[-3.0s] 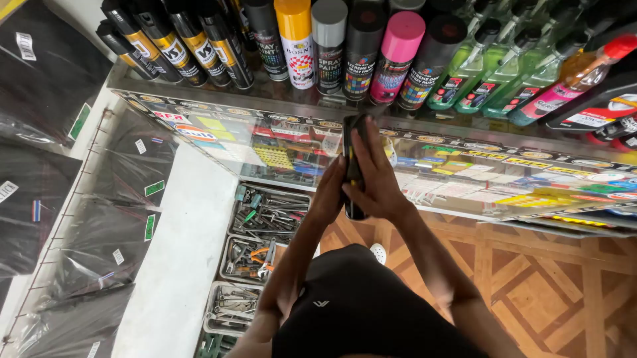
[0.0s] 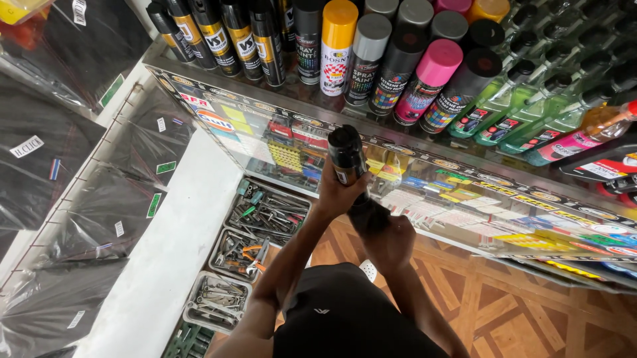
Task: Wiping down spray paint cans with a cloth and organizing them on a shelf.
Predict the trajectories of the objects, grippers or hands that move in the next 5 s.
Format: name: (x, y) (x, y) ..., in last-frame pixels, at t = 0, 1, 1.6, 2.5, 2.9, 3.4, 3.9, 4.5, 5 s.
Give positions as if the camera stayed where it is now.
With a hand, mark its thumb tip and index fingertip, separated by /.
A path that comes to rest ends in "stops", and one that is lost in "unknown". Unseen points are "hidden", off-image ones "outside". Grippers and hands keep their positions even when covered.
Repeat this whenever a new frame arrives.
black and gold spray can: (350, 167) (357, 200) (342, 177) (298, 131) outside outside outside outside outside
dark gray cloth: (370, 214) (388, 185) (371, 171) (327, 128) outside outside outside outside outside
left hand: (368, 177)/(352, 157) (369, 216)/(372, 194) (357, 198)/(351, 167) (297, 155)/(294, 115) (262, 41)/outside outside outside outside outside
right hand: (394, 219)/(379, 202) (376, 196)/(380, 165) (356, 178)/(364, 157) (306, 138)/(301, 86) outside unknown

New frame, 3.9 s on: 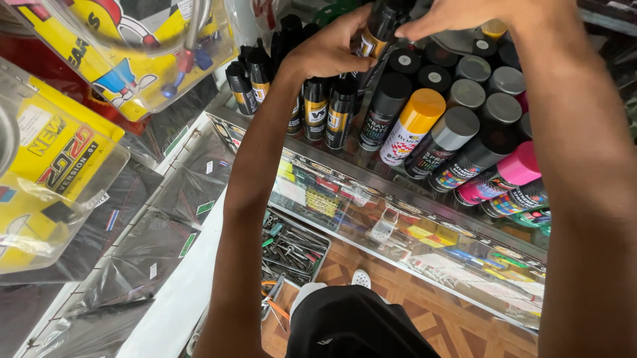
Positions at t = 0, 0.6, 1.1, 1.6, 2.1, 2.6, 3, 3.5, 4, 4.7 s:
black and gold spray can: (374, 40) (373, 60) (367, 68) (368, 80) (364, 91) (365, 94) (364, 95) (366, 92) (359, 103) (359, 103)
black and gold spray can: hidden hidden hidden hidden hidden hidden hidden hidden (374, 62) (395, 51)
dark gray cloth: (453, 40) (440, 56) (422, 73) (419, 78) (413, 88) (417, 91) (414, 90) (411, 80) (415, 73) (510, 64)
left hand: (371, 64)/(391, 25) (366, 79)/(380, 32) (375, 76)/(361, 39) (380, 81)/(362, 53) (367, 89)/(365, 58) (355, 67)/(359, 50) (355, 73)/(358, 50) (358, 72)/(359, 50) (356, 73)/(368, 47) (416, 79)/(411, 31)
right hand: (407, 35)/(411, 32) (397, 55)/(376, 31) (386, 59)/(383, 17) (387, 69)/(375, 39) (380, 88)/(369, 60) (379, 94)/(367, 66) (379, 93)/(367, 67) (387, 69)/(370, 42) (386, 73)/(371, 47) (454, 57)/(450, 53)

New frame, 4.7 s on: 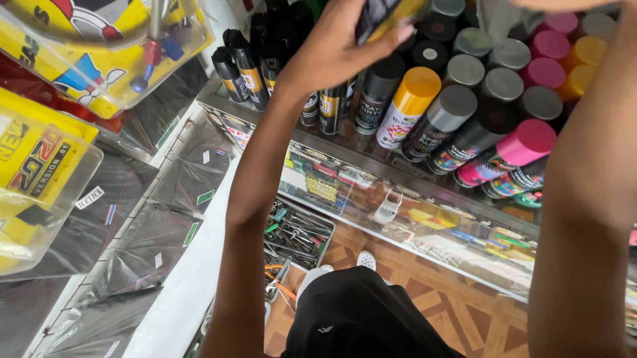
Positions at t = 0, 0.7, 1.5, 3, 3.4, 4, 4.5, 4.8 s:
black and gold spray can: (388, 16) (350, 204) (441, 254) (464, 237) (463, 235) (457, 249) (462, 252) (460, 246)
dark gray cloth: (508, 20) (370, 272) (477, 234) (449, 277) (472, 243) (492, 227) (482, 229) (483, 238)
left hand: (404, 41)/outside (357, 207)/(358, 192) (440, 243)/(441, 222) (464, 238)/(457, 217) (457, 225)/(467, 218) (452, 235)/(458, 222) (462, 247)/(460, 220) (456, 249)/(450, 222)
right hand: (447, 16)/(443, 12) (390, 257)/(386, 257) (428, 265)/(476, 228) (424, 327)/(445, 278) (433, 282)/(466, 240) (448, 268)/(486, 226) (448, 273)/(478, 235) (452, 275)/(493, 241)

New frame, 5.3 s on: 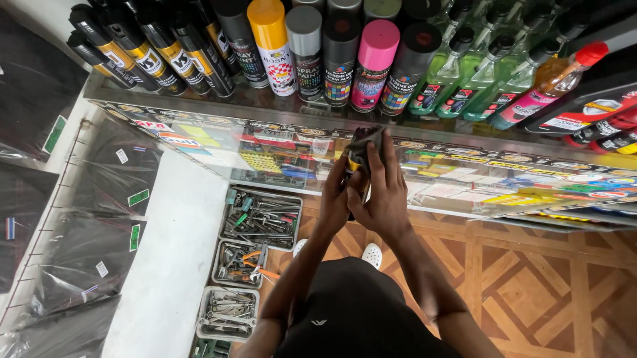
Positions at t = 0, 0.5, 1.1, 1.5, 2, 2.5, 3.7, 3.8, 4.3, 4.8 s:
black and gold spray can: (359, 169) (344, 161) (344, 160) (364, 165) (382, 177) (370, 170) (353, 160) (356, 163) (333, 151) (336, 154)
dark gray cloth: (366, 149) (350, 192) (355, 190) (369, 145) (397, 134) (384, 187) (373, 178) (370, 188) (356, 177) (389, 183)
left hand: (357, 176)/(352, 152) (334, 162)/(336, 142) (340, 160)/(337, 141) (360, 163)/(358, 148) (371, 168)/(376, 151) (366, 161)/(365, 147) (364, 155)/(353, 143) (366, 157)/(357, 147) (348, 149)/(339, 140) (349, 146)/(333, 138)
right hand: (350, 186)/(369, 142) (337, 230)/(351, 189) (343, 235)/(348, 194) (356, 205)/(369, 157) (369, 185)/(387, 134) (358, 235)/(375, 188) (361, 228)/(369, 176) (360, 237)/(368, 186) (348, 219)/(361, 172) (376, 245)/(382, 188)

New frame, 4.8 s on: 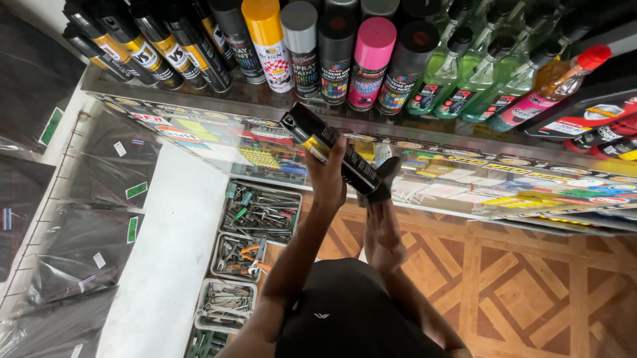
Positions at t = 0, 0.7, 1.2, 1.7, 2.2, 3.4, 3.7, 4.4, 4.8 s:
black and gold spray can: (330, 148) (345, 152) (370, 180) (358, 186) (346, 176) (357, 172) (379, 172) (350, 171) (302, 142)
dark gray cloth: (383, 179) (393, 197) (357, 148) (363, 158) (356, 155) (377, 191) (414, 164) (370, 136) (338, 112)
left hand: (344, 141)/(328, 132) (370, 150)/(350, 137) (389, 200)/(374, 172) (371, 201)/(362, 180) (371, 191)/(354, 169) (382, 180)/(354, 164) (403, 189)/(380, 166) (358, 181)/(356, 157) (315, 149)/(306, 126)
right hand: (369, 241)/(377, 183) (408, 188)/(407, 190) (369, 191)/(377, 155) (353, 185)/(365, 157) (351, 180)/(368, 175) (379, 198)/(362, 179) (412, 178)/(414, 164) (366, 165)/(374, 140) (334, 126)/(344, 109)

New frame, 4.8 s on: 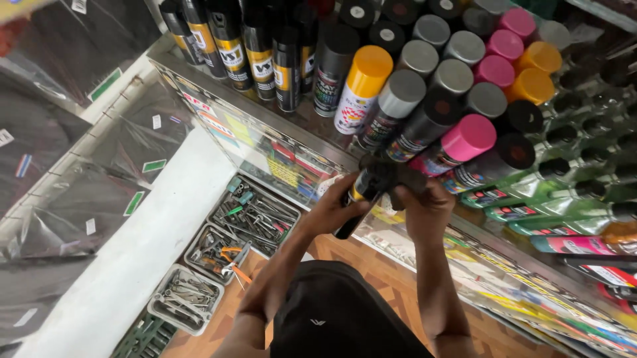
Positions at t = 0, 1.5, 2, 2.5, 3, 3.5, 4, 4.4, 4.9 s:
black and gold spray can: (360, 199) outside outside outside outside (336, 8) (336, 8) (337, 6) (329, 10)
dark gray cloth: (402, 181) hidden outside outside (378, 11) (378, 14) (379, 14) (380, 11) outside
left hand: (371, 211)/(370, 185) outside outside outside outside (326, 13)/outside (326, 13)/outside (326, 11)/outside outside

